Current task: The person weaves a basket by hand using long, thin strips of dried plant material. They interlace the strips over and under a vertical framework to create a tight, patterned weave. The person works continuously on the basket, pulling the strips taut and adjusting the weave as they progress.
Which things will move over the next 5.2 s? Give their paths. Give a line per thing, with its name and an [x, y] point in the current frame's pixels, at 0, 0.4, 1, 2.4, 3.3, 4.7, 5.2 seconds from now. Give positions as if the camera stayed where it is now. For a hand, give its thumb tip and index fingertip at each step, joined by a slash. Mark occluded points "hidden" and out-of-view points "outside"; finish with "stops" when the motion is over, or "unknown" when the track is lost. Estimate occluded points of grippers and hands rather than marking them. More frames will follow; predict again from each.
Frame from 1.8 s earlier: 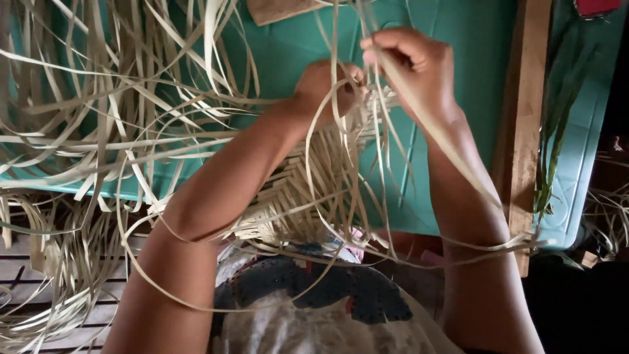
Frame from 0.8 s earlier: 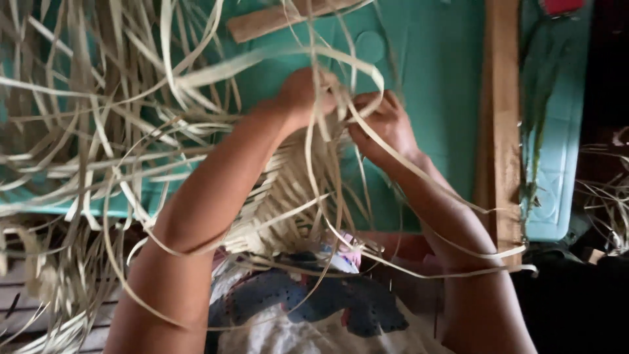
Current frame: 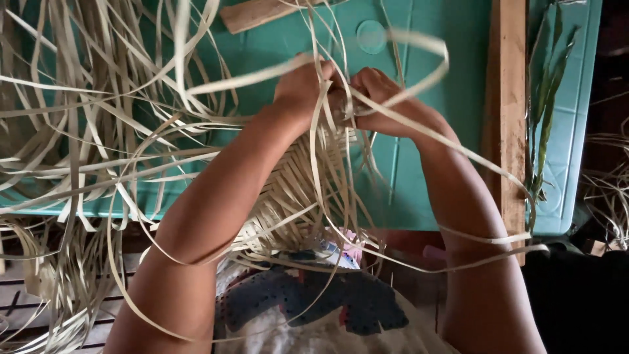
partly woven herringbone basket panel: [295, 187] [301, 187] [302, 183] [298, 180] [304, 176] [301, 181] [311, 181]
bunch of long dried plant strips: [349, 84] [349, 92] [353, 98] [352, 71] [382, 71] [363, 69] [352, 38]
left hand: [338, 82]/[338, 90] [332, 81]/[331, 78] [335, 98]/[333, 88] [336, 95]/[333, 77] [339, 79]/[339, 89] [344, 88]/[340, 96] [338, 90]/[338, 66]
right hand: [346, 121]/[363, 110] [342, 130]/[351, 107] [358, 96]/[354, 103] [358, 78]/[353, 79] [376, 85]/[373, 86] [360, 69]/[351, 64] [352, 20]/[359, 28]

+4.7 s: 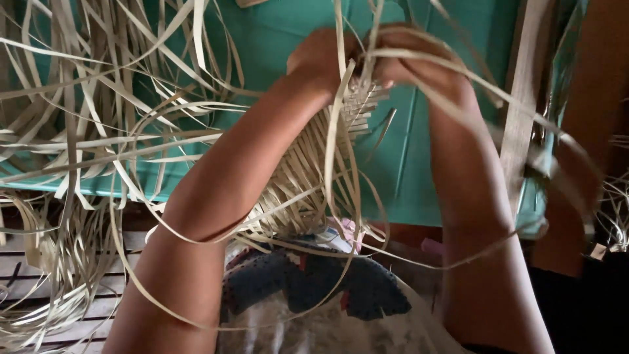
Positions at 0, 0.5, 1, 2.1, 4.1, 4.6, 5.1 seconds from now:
bunch of long dried plant strips: [378, 52] [368, 18] [388, 40] [411, 11] hidden [350, 22] [415, 42]
left hand: [357, 71]/[352, 80] [350, 73]/[352, 48] [358, 80]/[349, 61] [365, 81]/[348, 64] [366, 83]/[353, 58] [367, 84]/[348, 52] [359, 98]/[347, 77]
right hand: [375, 52]/[366, 46] outside/[377, 6] [417, 25]/[409, 28] outside unknown

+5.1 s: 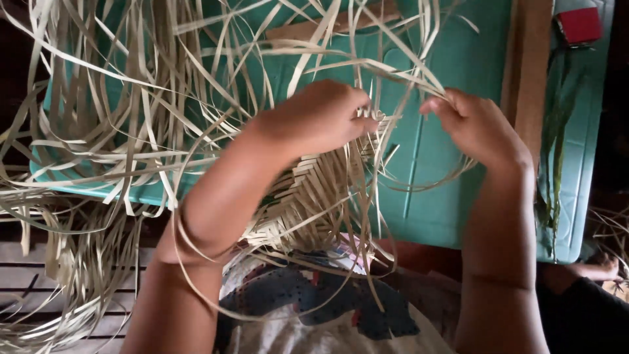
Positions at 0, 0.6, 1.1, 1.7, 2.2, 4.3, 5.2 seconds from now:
partly woven herringbone basket panel: [316, 187] [322, 181] [322, 181] [322, 181] [322, 181] [329, 175] [329, 199]
bunch of long dried plant strips: [418, 79] [511, 62] [499, 60] [418, 113] [532, 70] [368, 47] hidden
left hand: [372, 121]/[362, 105] [273, 17]/[272, 4] [189, 23]/outside [346, 16]/[357, 31] [300, 6]/outside [290, 16]/[310, 0] [398, 84]/[373, 107]
right hand: [436, 101]/[423, 113] [505, 96]/[477, 105] [490, 80]/[465, 83] [473, 168]/[452, 170] [569, 207]/[567, 196] [376, 107]/[382, 102] [377, 143]/[368, 143]

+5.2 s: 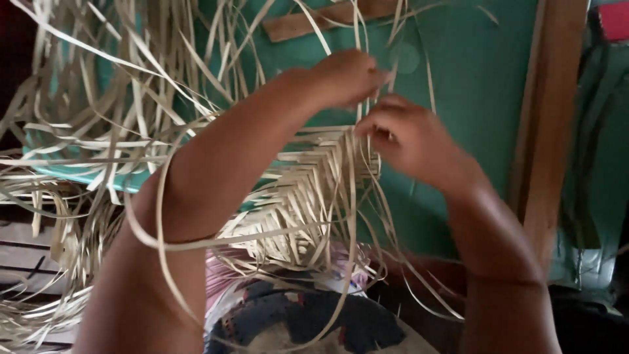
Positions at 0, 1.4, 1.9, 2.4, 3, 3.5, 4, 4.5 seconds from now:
partly woven herringbone basket panel: [307, 197] [305, 199] [308, 190] [313, 190] [317, 189] [317, 187] [313, 190] [318, 185]
left hand: [393, 76]/[366, 101] [396, 156]/[382, 153] [349, 66]/[335, 70] [387, 106]/[378, 100] [444, 17]/[437, 5] [394, 38]/[389, 40] [382, 88]/[381, 87] [367, 116]/[345, 122]
right hand: [365, 139]/[354, 139] [277, 223]/[269, 200] [387, 123]/[394, 123] [383, 122]/[387, 119] [383, 124]/[385, 123] [382, 126]/[388, 112] [382, 124]/[392, 119] [382, 122]/[380, 118]

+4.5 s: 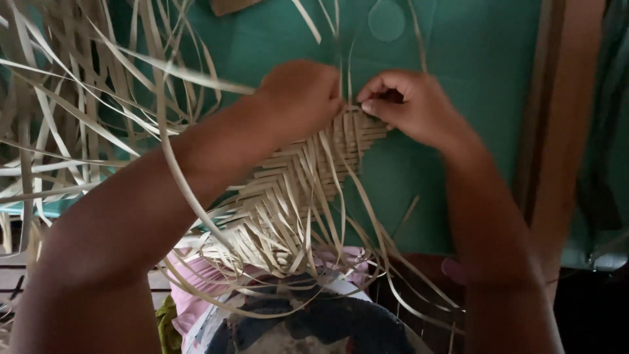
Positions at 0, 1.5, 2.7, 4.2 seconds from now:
left hand: [345, 100]/[319, 110] [345, 109]/[334, 114] [337, 124]/[343, 120] [321, 104]/[274, 125]

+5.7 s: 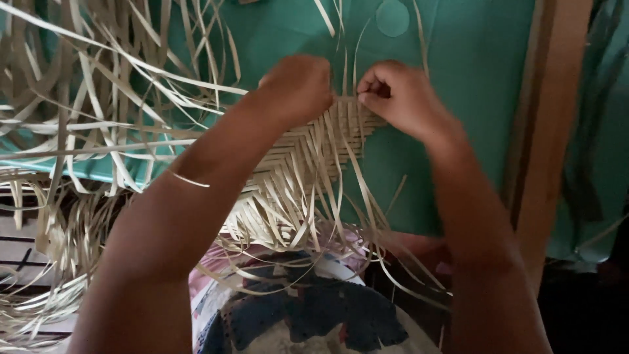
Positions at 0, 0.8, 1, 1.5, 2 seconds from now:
partly woven herringbone basket panel: [290, 169] [288, 176] [293, 180] [290, 180] [298, 181]
right hand: [362, 96]/[362, 93] [336, 75]/[339, 82] [337, 103]/[347, 104] [331, 121]/[334, 110] [315, 133]/[315, 127]

